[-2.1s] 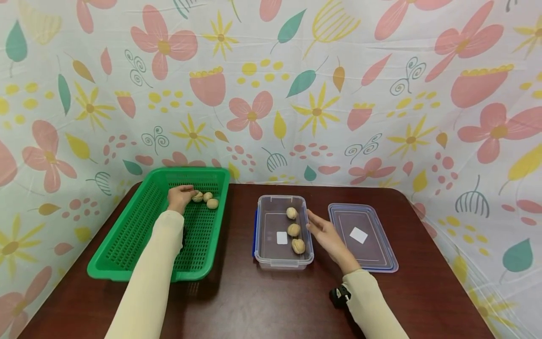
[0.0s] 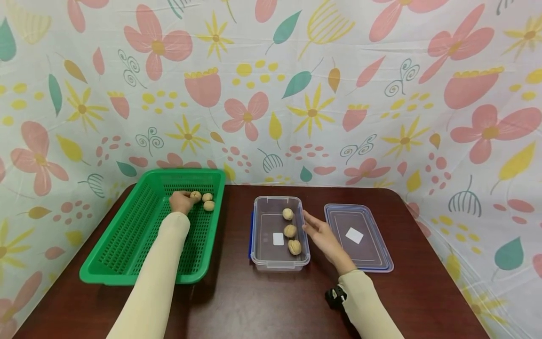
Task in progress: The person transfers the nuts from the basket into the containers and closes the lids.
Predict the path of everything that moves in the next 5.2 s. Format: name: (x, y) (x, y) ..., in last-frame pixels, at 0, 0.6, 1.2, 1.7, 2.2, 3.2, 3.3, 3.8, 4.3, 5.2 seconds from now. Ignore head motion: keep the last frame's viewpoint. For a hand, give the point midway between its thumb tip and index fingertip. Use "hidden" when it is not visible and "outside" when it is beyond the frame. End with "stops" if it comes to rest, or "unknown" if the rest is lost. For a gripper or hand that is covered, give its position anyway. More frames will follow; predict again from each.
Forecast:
tan walnut: hidden (195, 187) (200, 175) (213, 168) (234, 162) (273, 181) (276, 184) (283, 203) (267, 255) (267, 255)

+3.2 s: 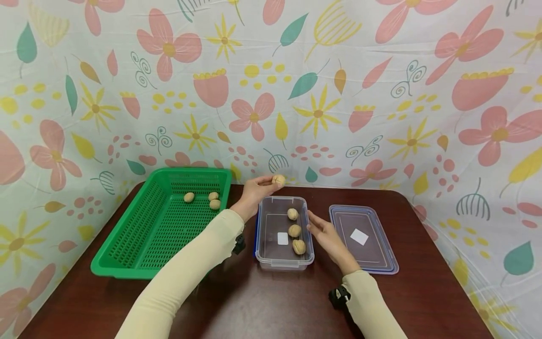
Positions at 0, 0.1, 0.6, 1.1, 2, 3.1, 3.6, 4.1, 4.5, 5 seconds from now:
tan walnut: (279, 180) (281, 184) (288, 202) (271, 253) stops
left hand: (287, 181) (289, 184) (296, 202) (294, 194) (250, 150) (218, 181) (216, 175) unknown

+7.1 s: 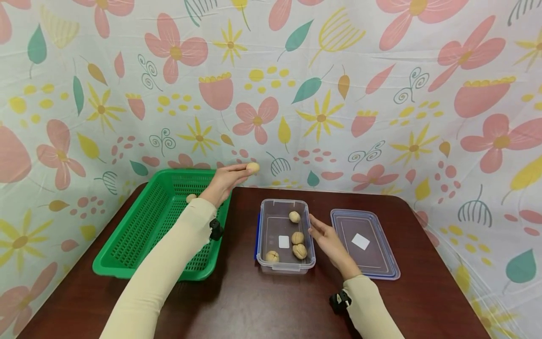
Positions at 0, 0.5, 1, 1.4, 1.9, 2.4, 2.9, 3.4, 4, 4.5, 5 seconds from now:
tan walnut: (252, 168) (270, 176) (284, 199) (290, 211) (297, 226) stops
left hand: (258, 168) (276, 176) (292, 199) (297, 208) (293, 195) (277, 170) (243, 159) (226, 168) (222, 185) (216, 171) (208, 169)

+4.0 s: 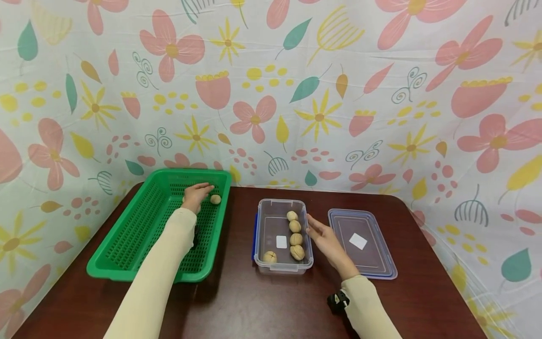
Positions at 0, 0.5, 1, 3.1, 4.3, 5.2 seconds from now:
tan walnut: (215, 199) (215, 199) (217, 199) (216, 188) (231, 171) (272, 180)
left hand: (219, 184) (213, 171) (205, 168) (225, 184) (238, 171) (280, 181)

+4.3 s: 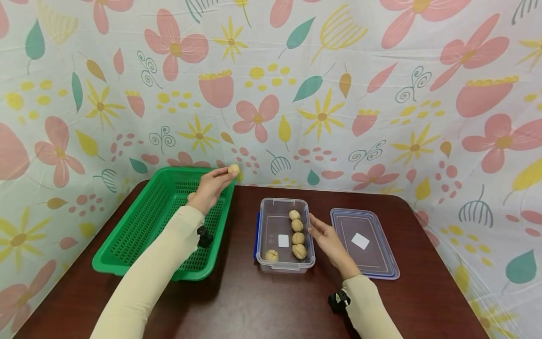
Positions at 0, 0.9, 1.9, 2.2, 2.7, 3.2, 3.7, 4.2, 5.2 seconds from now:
tan walnut: (234, 169) (274, 179) (284, 216) (281, 224) stops
left hand: (241, 170) (283, 180) (293, 216) (294, 210) (284, 181) (258, 159) (219, 152) (197, 168) (198, 193)

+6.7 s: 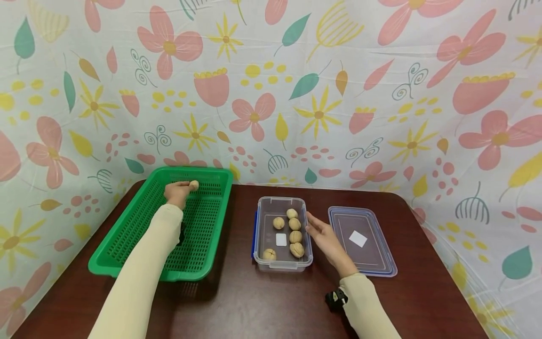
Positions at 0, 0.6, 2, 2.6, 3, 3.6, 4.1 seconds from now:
tan walnut: (194, 185) (203, 176) (269, 182) (282, 209) (280, 221) (277, 233) hidden
left hand: (200, 184) (210, 175) (277, 182) (290, 208) (288, 221) (289, 221) (308, 216)

